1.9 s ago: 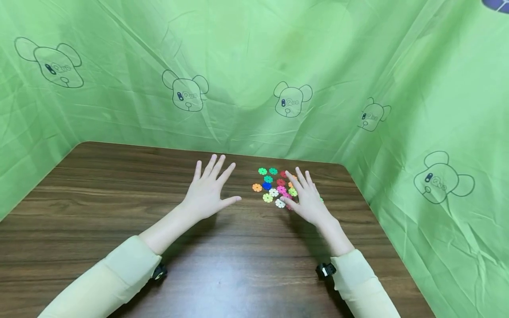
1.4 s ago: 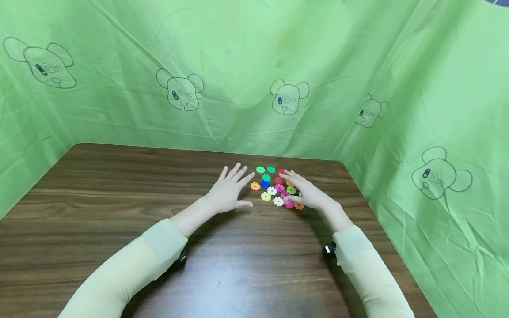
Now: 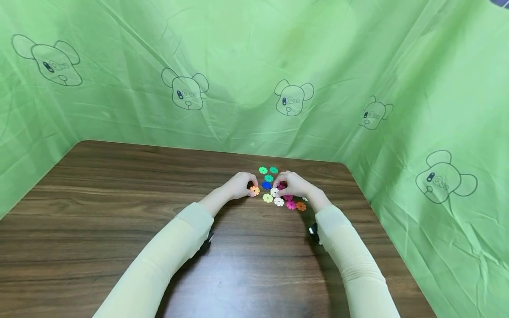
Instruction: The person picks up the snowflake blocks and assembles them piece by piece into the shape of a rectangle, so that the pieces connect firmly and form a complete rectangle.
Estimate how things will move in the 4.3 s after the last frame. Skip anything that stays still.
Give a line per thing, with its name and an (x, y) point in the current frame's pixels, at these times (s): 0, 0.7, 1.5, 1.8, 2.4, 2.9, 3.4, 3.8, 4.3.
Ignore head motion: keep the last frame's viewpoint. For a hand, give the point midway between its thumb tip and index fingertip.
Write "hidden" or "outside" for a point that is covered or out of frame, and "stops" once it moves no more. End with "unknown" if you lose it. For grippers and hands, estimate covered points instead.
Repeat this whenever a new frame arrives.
orange snowflake block: (254, 190) (246, 186) (232, 181) (226, 183) (220, 194) (224, 202) (227, 202) (224, 198) (208, 195)
white snowflake block: (274, 192) (273, 187) (254, 183) (246, 185) (236, 194) (235, 202) (238, 203) (235, 199) (220, 196)
left hand: (254, 192) (247, 189) (234, 185) (227, 187) (221, 198) (225, 205) (228, 205) (225, 201) (210, 198)
right hand: (273, 193) (273, 187) (251, 180) (244, 181) (234, 191) (233, 199) (236, 200) (243, 193) (260, 195)

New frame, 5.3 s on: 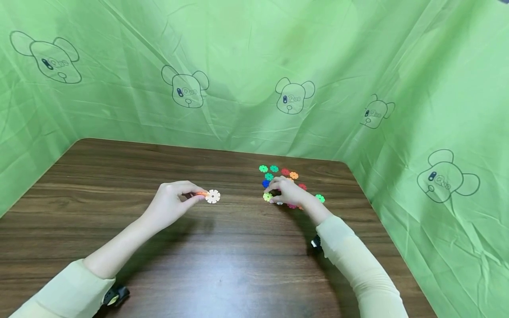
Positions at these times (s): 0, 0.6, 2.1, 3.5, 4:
orange snowflake block: (202, 193) (206, 191) (215, 187) (217, 194) (219, 196)
white snowflake block: (212, 196) (217, 194) (226, 190) (229, 197) (229, 199)
lime snowflake block: (268, 197) (269, 196) (245, 188) (240, 197) (239, 198)
left hand: (202, 198) (206, 196) (216, 192) (222, 199) (222, 200)
right hand: (265, 199) (268, 196) (244, 188) (237, 197) (236, 199)

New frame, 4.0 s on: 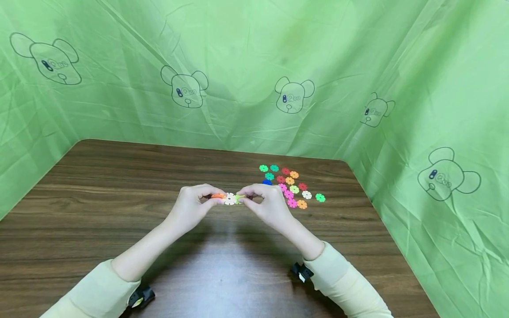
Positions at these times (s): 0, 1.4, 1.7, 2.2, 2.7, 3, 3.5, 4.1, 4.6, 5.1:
orange snowflake block: (219, 195) (204, 193) (201, 194) (197, 192) (196, 189) (198, 189) (199, 189) (200, 189) (204, 189) (206, 190)
white snowflake block: (229, 199) (216, 195) (210, 193) (208, 191) (207, 189) (210, 189) (210, 189) (211, 188) (215, 189) (217, 190)
lime snowflake block: (239, 197) (228, 195) (223, 193) (220, 190) (219, 188) (221, 187) (222, 188) (223, 187) (226, 187) (229, 188)
white snowflake block: (279, 200) (279, 200) (279, 200) (279, 200) (279, 199) (280, 199) (279, 195) (276, 184) (265, 183) (251, 187)
left hand: (222, 200) (220, 197) (217, 196) (214, 192) (212, 191) (215, 190) (215, 190) (216, 190) (220, 191) (224, 193)
right hand: (236, 198) (264, 187) (273, 186) (277, 194) (278, 201) (278, 201) (278, 195) (274, 182) (263, 181) (250, 186)

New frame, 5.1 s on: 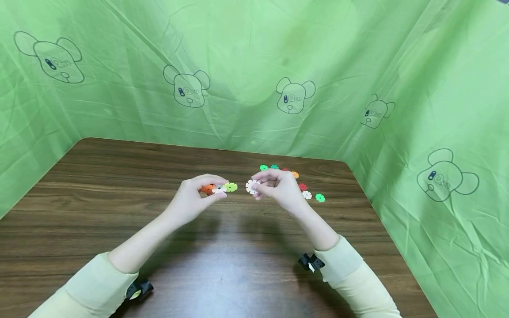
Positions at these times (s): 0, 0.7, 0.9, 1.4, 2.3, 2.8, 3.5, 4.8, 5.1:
orange snowflake block: (208, 189) (212, 197) (210, 196) (211, 197) (205, 195) (198, 193) stops
white snowflake block: (219, 189) (223, 195) (224, 199) (225, 202) (218, 201) (209, 194) (205, 192) (206, 192) hidden
lime snowflake block: (230, 187) (234, 193) (235, 194) (236, 197) (227, 195) (220, 192) stops
white snowflake block: (252, 186) (244, 192) (244, 193) (243, 197) (237, 193) (230, 194) (227, 191) stops
pink snowflake block: (292, 204) (292, 204) (292, 204) (292, 204) (292, 204) (292, 204) (291, 203) (290, 193) (284, 187)
left hand: (225, 191) (230, 196) (230, 197) (232, 199) (224, 197) (216, 194) (212, 192) (215, 191) (217, 190)
right hand: (251, 185) (243, 190) (242, 192) (241, 195) (263, 189) (284, 194) (289, 204) (286, 197) (281, 190)

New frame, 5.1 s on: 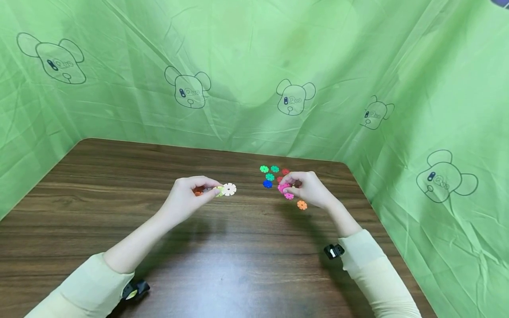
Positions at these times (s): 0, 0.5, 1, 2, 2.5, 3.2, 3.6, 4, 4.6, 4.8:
orange snowflake block: (198, 191) (199, 191) (203, 191) (207, 194) (208, 196) (204, 194) (201, 193) (197, 192) stops
pink snowflake block: (285, 187) (270, 183) (256, 187) (249, 189) (247, 193) (244, 190) (239, 188) (236, 189) stops
left hand: (218, 191) (219, 190) (224, 190) (228, 194) (228, 198) (225, 195) (220, 194) (217, 194) stops
right hand: (281, 190) (267, 185) (253, 188) (249, 190) (246, 195) (247, 190) (267, 190) (290, 193) (300, 200) (298, 204)

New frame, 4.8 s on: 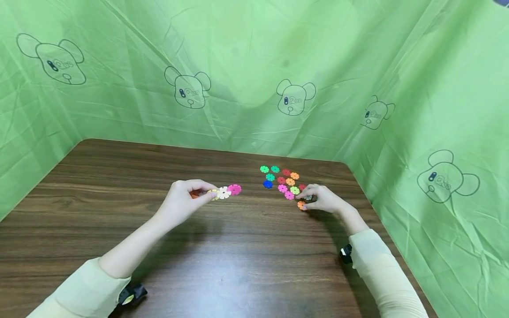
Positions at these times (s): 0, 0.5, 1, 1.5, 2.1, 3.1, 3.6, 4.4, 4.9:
white snowflake block: hidden hidden hidden hidden hidden (215, 194) (216, 201) (214, 216) (213, 213)
lime snowflake block: (215, 192) (216, 190) (215, 189) (216, 188) (220, 190) (227, 192) (227, 197) hidden hidden
white snowflake block: (224, 193) (225, 191) (224, 189) (226, 189) (229, 189) (236, 190) (235, 195) (231, 205) (230, 203)
pink snowflake block: (235, 189) (236, 188) (235, 187) (236, 186) (239, 183) (246, 185) (244, 189) (239, 197) (238, 196)
orange snowflake block: (302, 205) (303, 205) (304, 201) (298, 189) (290, 174) (259, 180) (254, 184) (249, 192) (248, 192)
left hand: (214, 195) (216, 194) (215, 192) (216, 192) (224, 190) (232, 193) (235, 196) (235, 202) (233, 200)
right hand: (299, 204) (301, 207) (301, 203) (297, 190) (285, 173) (256, 177) (252, 184) (247, 190) (245, 190)

